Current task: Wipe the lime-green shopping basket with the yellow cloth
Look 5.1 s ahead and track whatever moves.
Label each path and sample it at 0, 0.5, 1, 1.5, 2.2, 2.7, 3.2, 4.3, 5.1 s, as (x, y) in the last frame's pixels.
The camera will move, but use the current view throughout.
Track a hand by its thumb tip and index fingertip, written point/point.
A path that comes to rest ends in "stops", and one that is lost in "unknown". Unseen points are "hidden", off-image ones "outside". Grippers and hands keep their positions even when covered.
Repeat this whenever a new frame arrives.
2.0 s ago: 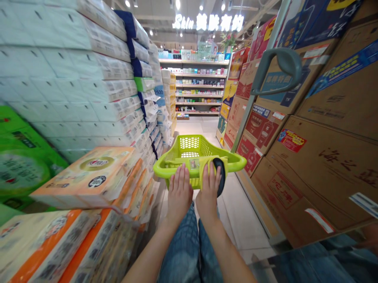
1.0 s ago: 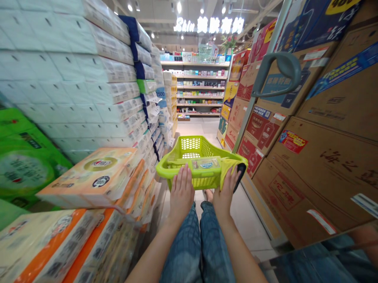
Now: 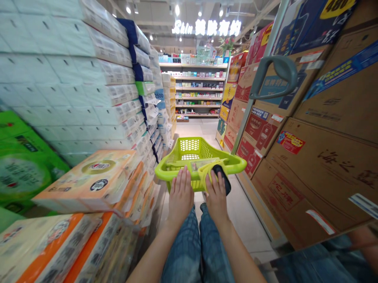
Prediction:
yellow cloth with dark backing: (215, 176) (202, 179) (217, 174) (228, 170) (214, 172) (235, 164) (234, 174) (216, 187) (219, 190)
right hand: (213, 192)/(207, 175) (198, 194)/(194, 176) (210, 189)/(204, 165) (219, 175)/(209, 160) (210, 190)/(204, 169) (243, 175)/(230, 160) (231, 184)/(219, 168) (208, 200)/(194, 178) (210, 202)/(198, 179)

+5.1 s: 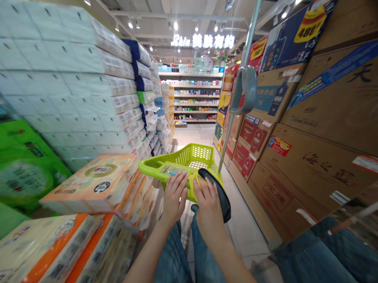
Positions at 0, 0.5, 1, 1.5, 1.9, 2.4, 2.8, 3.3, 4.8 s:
yellow cloth with dark backing: (211, 188) (222, 181) (207, 185) (218, 180) (210, 187) (217, 183) (215, 184) (218, 185) (222, 177)
right hand: (204, 200)/(193, 179) (227, 192)/(214, 175) (202, 198)/(189, 180) (218, 196)/(208, 175) (209, 204)/(195, 184) (215, 197)/(205, 177) (215, 201)/(202, 181) (214, 197)/(204, 177) (228, 194)/(217, 175)

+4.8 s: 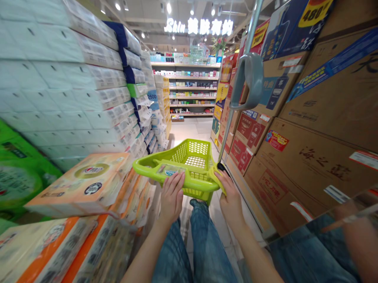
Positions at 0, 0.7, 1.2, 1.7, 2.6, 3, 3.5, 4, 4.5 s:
yellow cloth with dark backing: (219, 176) (220, 178) (203, 186) (218, 176) (218, 175) (208, 189) (220, 179) (215, 185) (217, 186)
right hand: (224, 193)/(213, 174) (225, 196)/(215, 174) (193, 203)/(181, 182) (223, 193)/(213, 172) (219, 195)/(209, 173) (202, 206)/(188, 185) (220, 197)/(213, 174) (213, 202)/(200, 181) (211, 201)/(200, 179)

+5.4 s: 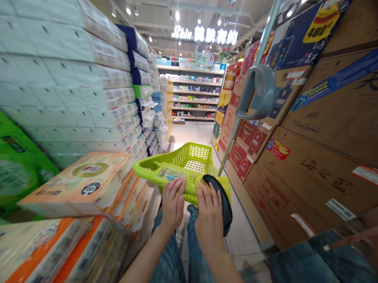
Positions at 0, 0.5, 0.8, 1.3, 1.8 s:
yellow cloth with dark backing: (215, 194) (222, 182) (216, 199) (223, 186) (210, 193)
right hand: (203, 204)/(194, 183) (225, 203)/(218, 178) (206, 209)/(197, 186) (222, 208)/(215, 183) (199, 206)/(186, 187)

